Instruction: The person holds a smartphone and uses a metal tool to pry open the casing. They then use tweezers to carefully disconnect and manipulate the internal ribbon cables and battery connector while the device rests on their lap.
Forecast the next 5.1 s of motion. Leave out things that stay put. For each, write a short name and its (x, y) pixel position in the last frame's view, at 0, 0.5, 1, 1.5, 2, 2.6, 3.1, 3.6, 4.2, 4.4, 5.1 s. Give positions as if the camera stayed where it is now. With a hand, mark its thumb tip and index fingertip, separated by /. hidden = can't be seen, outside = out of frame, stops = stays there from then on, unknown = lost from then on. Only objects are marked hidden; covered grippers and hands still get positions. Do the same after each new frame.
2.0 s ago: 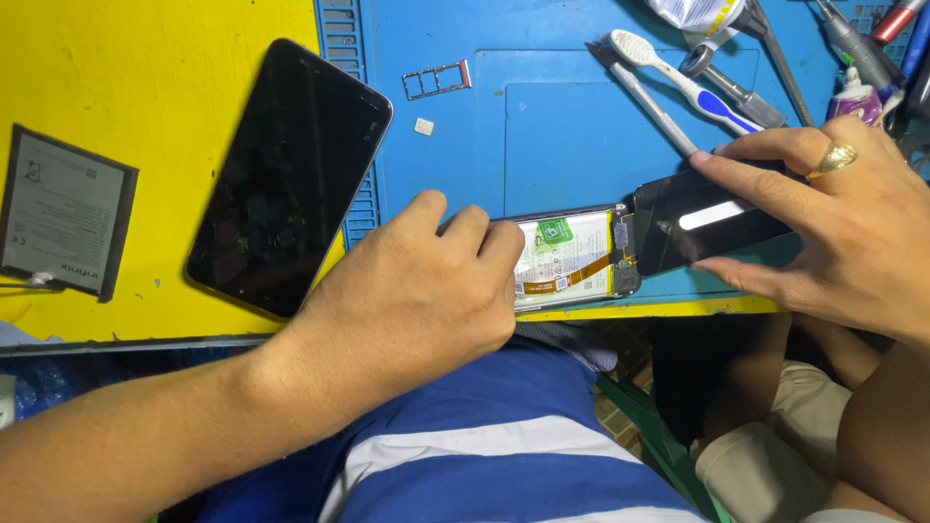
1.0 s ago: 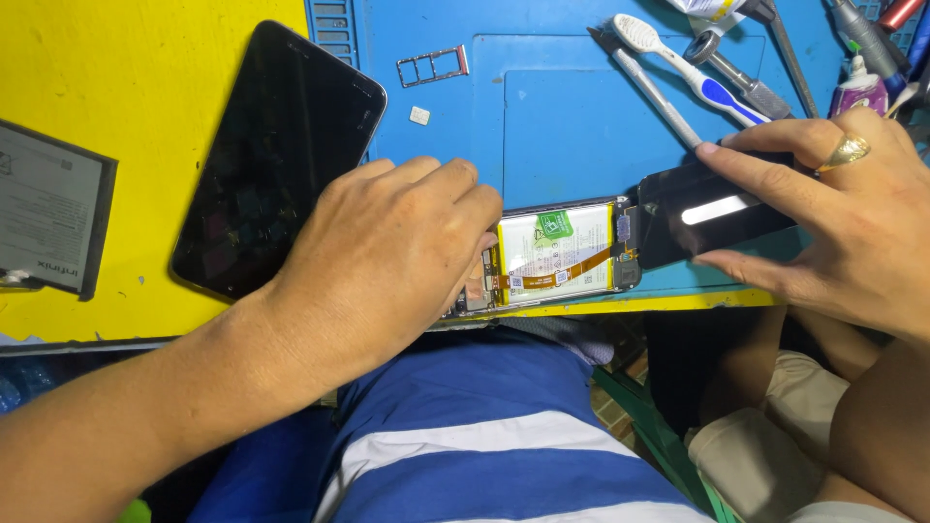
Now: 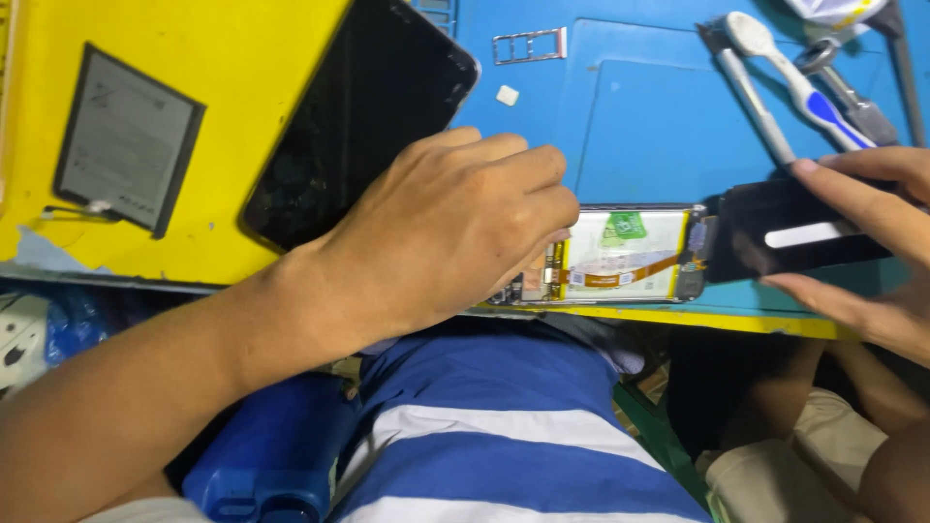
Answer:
opened smartphone with exposed battery: (603, 254) (581, 235) (573, 223) (585, 238) (600, 245) (603, 231) (600, 229) (601, 214) (608, 223) stops
black display panel with orange ribbon cable: (806, 227) (805, 219) (804, 212) (804, 212) (835, 199) (841, 180) (845, 183) (837, 184) stops
metal tweezers: (836, 231) (846, 296) (857, 362) (723, 371) (775, 360) (767, 317) (764, 319) (695, 377) (661, 352) (661, 352) (653, 356)
left hand: (558, 223)/(530, 230) (498, 291)/(483, 272) (511, 258)/(509, 251) (528, 277)/(525, 241) (548, 298)/(533, 237) (550, 270)/(543, 231) (565, 278)/(544, 242) (558, 269)/(544, 251) (558, 252)/(545, 252) stops

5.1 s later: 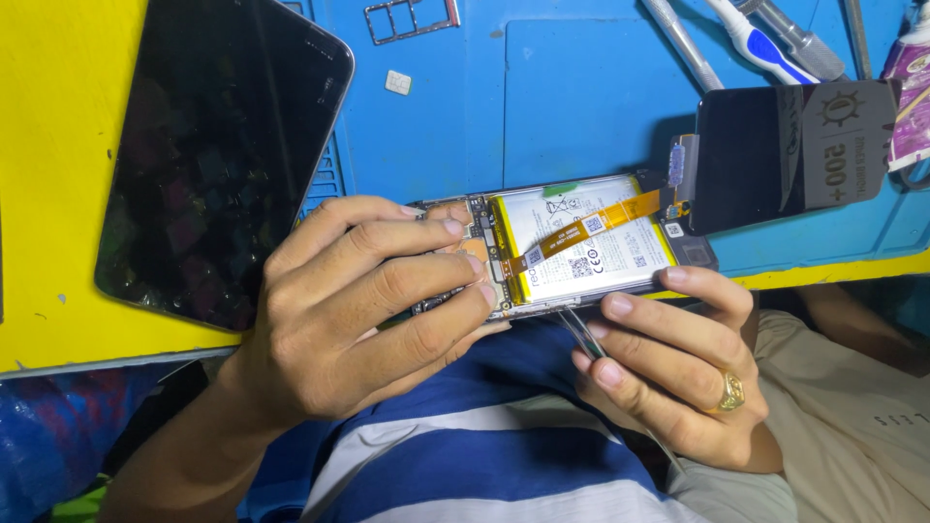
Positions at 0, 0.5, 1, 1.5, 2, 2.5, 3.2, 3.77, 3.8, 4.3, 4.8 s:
metal tweezers: (619, 378) (621, 387) (620, 384) (623, 384) (625, 384) (619, 388) (615, 387) (617, 386) (617, 386) (615, 396) (604, 377)

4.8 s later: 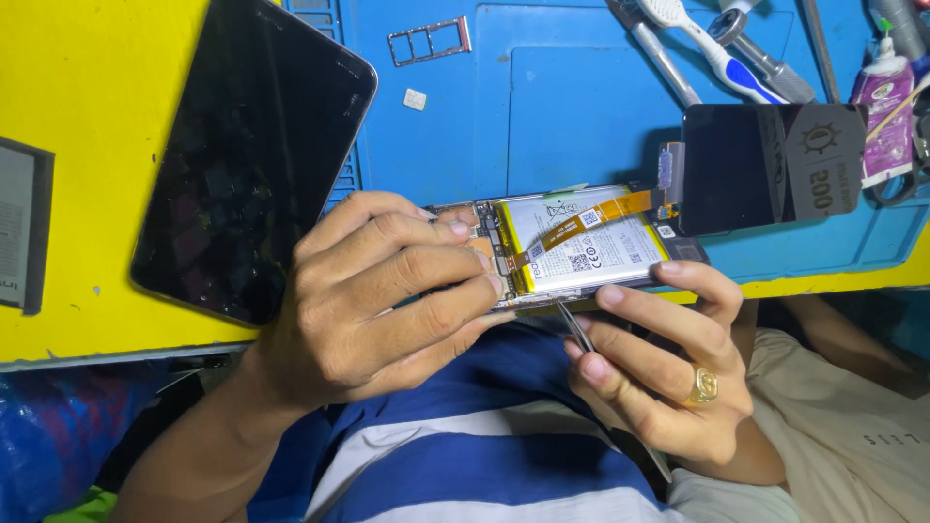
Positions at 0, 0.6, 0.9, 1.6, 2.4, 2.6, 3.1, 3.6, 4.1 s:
opened smartphone with exposed battery: (549, 247) (550, 249) (555, 249) (556, 247) (558, 247) (559, 247) (560, 250) (545, 258) (540, 291)
black display panel with orange ribbon cable: (773, 167) (781, 170) (783, 170) (788, 164) (799, 159) (800, 159) (800, 163) (784, 186) (747, 244)
metal tweezers: (599, 366) (596, 365) (597, 366) (603, 365) (614, 377) (614, 377) (613, 385) (917, 448) (484, 229)
left hand: (501, 300)/(484, 294) (503, 308)/(488, 300) (505, 306)/(489, 302) (509, 306)/(494, 298) (517, 307)/(500, 298) (515, 305)/(500, 298) (510, 302)/(498, 308) (504, 310)/(491, 334) (474, 330)/(475, 340)
right hand: (570, 345)/(585, 367) (572, 344)/(586, 368) (571, 347)/(586, 368) (576, 348)/(587, 367) (576, 352)/(592, 369) (575, 354)/(591, 370) (571, 358)/(590, 374) (813, 394)/(722, 425) (493, 265)/(528, 245)

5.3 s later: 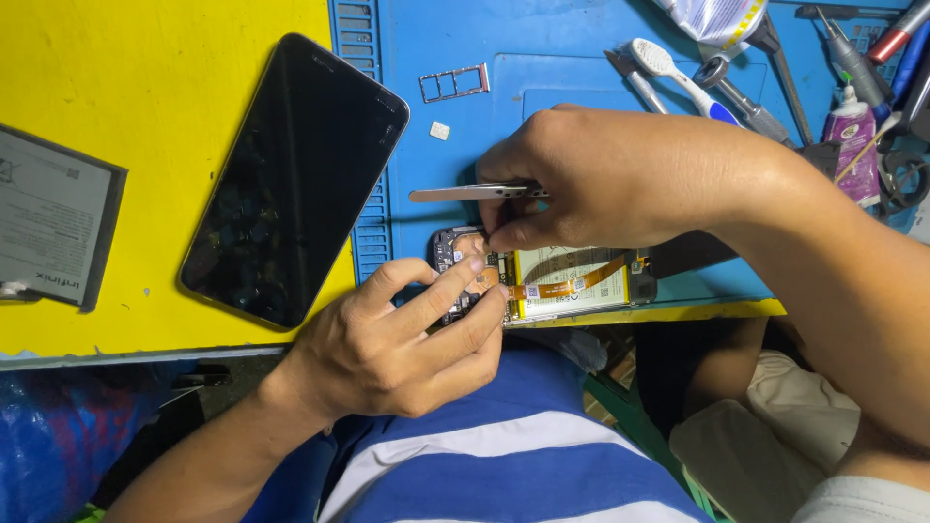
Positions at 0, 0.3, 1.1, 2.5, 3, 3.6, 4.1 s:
opened smartphone with exposed battery: (543, 276) (540, 273) (544, 268) (569, 257) stops
black display panel with orange ribbon cable: (727, 241) (727, 241) (697, 250) (759, 186) (765, 188) (774, 187) (779, 185)
metal tweezers: (501, 192) (499, 191) (856, 186) (603, 360) stops
left hand: (495, 308)/(492, 324) (495, 315)/(490, 324) (496, 300)/(498, 329) (522, 299)/(515, 297) stops
right hand: (507, 247)/(507, 240) (499, 252)/(516, 229) (628, 311)/(636, 279) (583, 354)/(599, 371) stops

